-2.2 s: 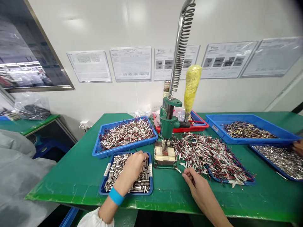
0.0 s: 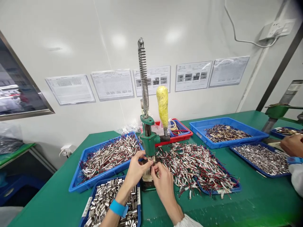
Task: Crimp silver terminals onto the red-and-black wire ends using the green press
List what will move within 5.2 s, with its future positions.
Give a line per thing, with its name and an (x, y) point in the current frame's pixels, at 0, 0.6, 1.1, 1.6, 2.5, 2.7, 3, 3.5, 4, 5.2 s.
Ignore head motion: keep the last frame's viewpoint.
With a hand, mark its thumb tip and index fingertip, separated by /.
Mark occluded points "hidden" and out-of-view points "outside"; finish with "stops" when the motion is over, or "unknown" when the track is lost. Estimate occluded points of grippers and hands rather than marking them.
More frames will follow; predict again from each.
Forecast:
yellow-wrapped press lever: (163, 105) (163, 105) (179, 120) (163, 105) stops
red-and-black wire with white tip: hidden hidden hidden hidden (173, 208) (174, 205) (171, 207) (171, 199) (150, 163) (153, 162)
silver terminal: hidden hidden hidden hidden hidden hidden hidden hidden (133, 180) (151, 159)
left hand: (152, 160)/(151, 156) (155, 158)/(151, 165) (146, 166)/(146, 157) (155, 160)/(153, 164) (119, 174)/(119, 163) (122, 180)/(123, 170) (126, 184)/(131, 181) (127, 183)/(130, 184) (132, 181)/(135, 180) (152, 159)/(150, 159)
right hand: (154, 167)/(154, 173) (162, 162)/(160, 162) (183, 102)/(162, 115) (183, 189)/(182, 191) (173, 205)/(176, 208) (176, 206)/(176, 209) (174, 207)/(178, 211) (173, 203)/(177, 206) (152, 162)/(153, 168) (153, 165)/(155, 172)

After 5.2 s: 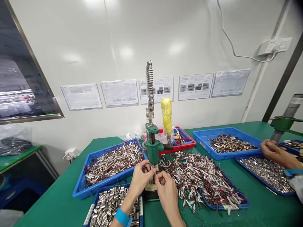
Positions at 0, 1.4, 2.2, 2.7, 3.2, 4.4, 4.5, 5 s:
red-and-black wire with white tip: (156, 172) (155, 175) (156, 224) hidden hidden hidden hidden hidden
red-and-black wire with white tip: hidden hidden hidden hidden (192, 214) (155, 172) stops
silver terminal: (154, 168) (155, 167) (152, 204) hidden hidden hidden hidden hidden
silver terminal: hidden hidden hidden hidden hidden (141, 180) (142, 176) (154, 167)
left hand: (156, 168)/(154, 168) (158, 167)/(156, 173) (153, 193)/(154, 203) (130, 181)/(132, 180) (129, 191)/(136, 188) (142, 181)/(141, 181) (143, 175)/(143, 176) (153, 167)/(152, 168)
right hand: (156, 174)/(158, 182) (204, 210)/(201, 206) unknown

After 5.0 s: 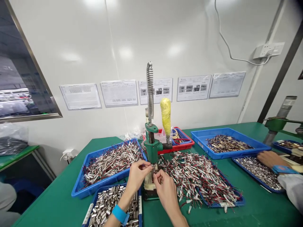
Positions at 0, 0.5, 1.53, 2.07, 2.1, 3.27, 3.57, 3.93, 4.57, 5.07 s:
yellow-wrapped press lever: (166, 115) (166, 115) (166, 115) (181, 127) (179, 124) (167, 115) stops
red-and-black wire with white tip: hidden hidden hidden hidden hidden (172, 210) (169, 207) (168, 208) (153, 170) (155, 172)
silver terminal: hidden hidden hidden hidden hidden hidden hidden hidden (134, 189) (152, 167)
left hand: (152, 166)/(152, 167) (155, 166)/(153, 170) (155, 170)/(153, 165) (153, 169)/(154, 168) (154, 168)/(154, 169) (123, 179)/(120, 171) (129, 190)/(134, 184) (129, 196)/(134, 194) (134, 190)/(137, 190) (153, 166)/(152, 169)
right hand: (155, 174)/(157, 182) (155, 174)/(157, 182) (180, 132)/(174, 139) (188, 143)/(177, 137) (188, 148)/(179, 141) (175, 210)/(172, 209) (172, 212)/(175, 217) (172, 213)/(176, 218) (155, 171)/(157, 179) (155, 174)/(157, 182)

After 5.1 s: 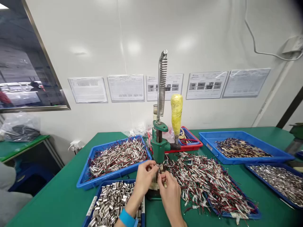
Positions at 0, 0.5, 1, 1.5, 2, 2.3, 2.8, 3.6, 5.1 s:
red-and-black wire with white tip: (160, 172) (160, 171) (160, 171) (161, 172) (160, 171) (161, 172) (159, 174) (159, 193) hidden
silver terminal: (157, 166) (159, 166) (160, 166) (159, 168) (160, 166) (161, 166) (158, 167) (157, 179) hidden
left hand: (158, 165)/(157, 168) (160, 167)/(158, 168) (161, 165)/(156, 172) (160, 169)/(158, 165) (162, 165)/(157, 173) (162, 165)/(158, 172) (151, 172)/(150, 163) (157, 175)/(162, 178) (130, 190)/(136, 185)
right hand: (160, 174)/(161, 182) (160, 175)/(161, 181) (160, 174)/(162, 182) (160, 174)/(161, 181) (160, 174)/(161, 181) (165, 174)/(164, 178) (198, 115)/(178, 123) (182, 205)/(182, 211) (173, 216)/(175, 215)

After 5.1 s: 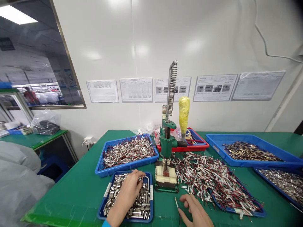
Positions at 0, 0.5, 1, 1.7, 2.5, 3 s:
red-and-black wire with white tip: (177, 203) (173, 199) (170, 195) (167, 164) (167, 166) (165, 166)
silver terminal: hidden hidden (148, 178) (148, 172) (166, 161) (166, 162)
left hand: (140, 179)/(145, 176) (144, 176)/(144, 180) (150, 176)/(150, 180) (149, 170)/(149, 171) (169, 159)/(164, 154) (169, 162)/(166, 156)

